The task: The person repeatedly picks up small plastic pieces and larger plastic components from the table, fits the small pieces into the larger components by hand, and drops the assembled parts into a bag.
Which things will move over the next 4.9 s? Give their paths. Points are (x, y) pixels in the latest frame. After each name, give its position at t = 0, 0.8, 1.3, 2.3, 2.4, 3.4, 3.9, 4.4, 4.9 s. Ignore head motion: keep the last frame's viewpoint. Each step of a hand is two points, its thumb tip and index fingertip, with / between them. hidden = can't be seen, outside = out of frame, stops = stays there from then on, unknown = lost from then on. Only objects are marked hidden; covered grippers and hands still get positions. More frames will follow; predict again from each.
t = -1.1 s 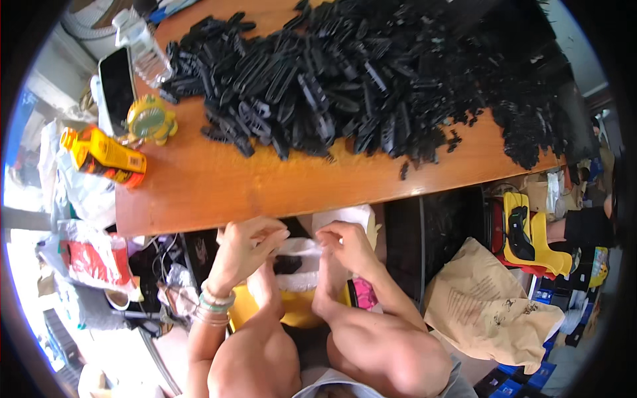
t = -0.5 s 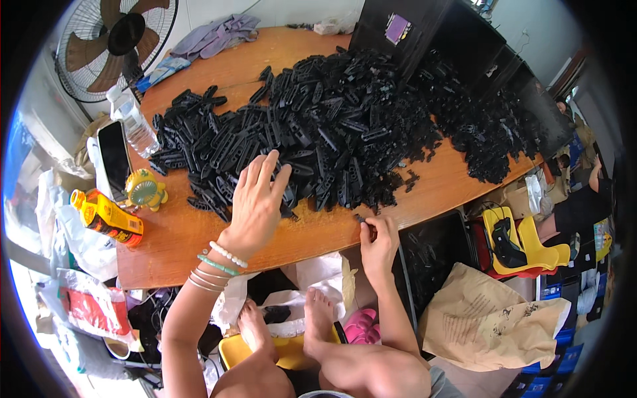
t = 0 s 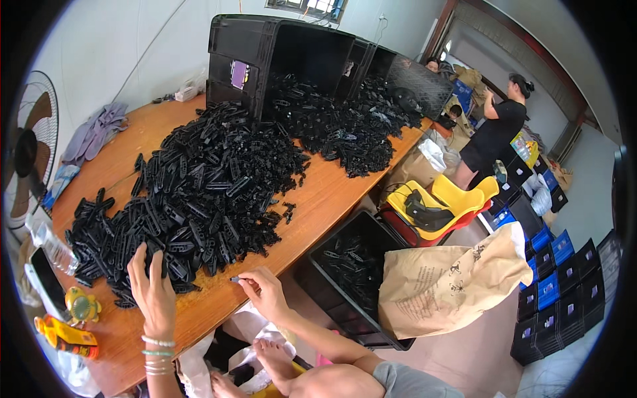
small black plastic insert: (237, 280) (196, 331) hidden hidden hidden hidden hidden hidden hidden
long black plastic component: hidden (158, 294) (158, 294) (166, 297) (169, 304) (203, 335) (204, 335) (203, 354) hidden
small black plastic insert: hidden hidden hidden (211, 286) (212, 288) (208, 330) hidden hidden hidden
long black plastic component: hidden (178, 291) (178, 291) (178, 291) (178, 291) (178, 291) (178, 291) (178, 291) (198, 302)
left hand: (158, 277)/(156, 255) (208, 344)/(198, 333) (210, 344)/(203, 336) (172, 298)/(161, 286) (177, 305)/(167, 293) (209, 339)/(193, 328) (204, 339)/(193, 334) (179, 300)/(175, 286) (198, 308)/(194, 296)
right hand: (241, 280)/(242, 274) (221, 326)/(221, 321) (216, 339)/(213, 329) (220, 288)/(221, 284) (222, 289)/(222, 285) (214, 329)/(212, 323) (215, 336)/(209, 324) (225, 307)/(223, 299) (236, 274)/(239, 271)

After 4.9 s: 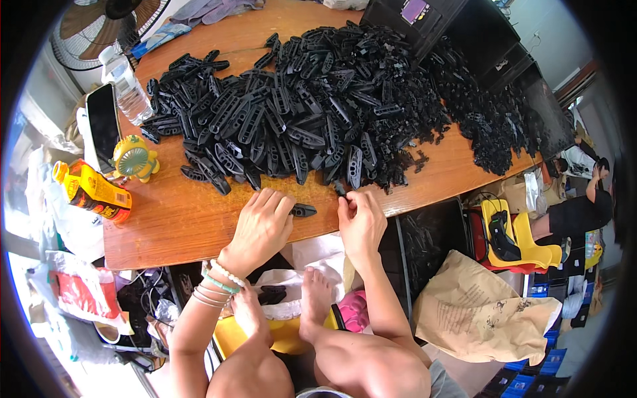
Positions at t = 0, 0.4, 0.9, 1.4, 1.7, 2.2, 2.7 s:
long black plastic component: (299, 210) (286, 210) (296, 233) (282, 242) (284, 246) hidden hidden
small black plastic insert: (340, 189) (335, 194) (311, 225) (299, 239) hidden hidden hidden
long black plastic component: (253, 176) (253, 176) (253, 176) (253, 176) (253, 176) (246, 190) (240, 205)
small black plastic insert: hidden hidden (337, 203) (337, 203) (337, 203) (337, 203) (321, 215)
left hand: (285, 214)/(291, 200) (283, 220)/(281, 208) (289, 242)/(282, 221) (291, 249)/(285, 234) (286, 251)/(285, 239) (268, 195)/(259, 182) (241, 220)/(234, 209)
right hand: (343, 198)/(349, 196) (337, 203)/(343, 195) (312, 231)/(309, 226) (305, 240)/(304, 232) (298, 251)/(299, 238) (306, 243)/(305, 236) (330, 214)/(327, 203)

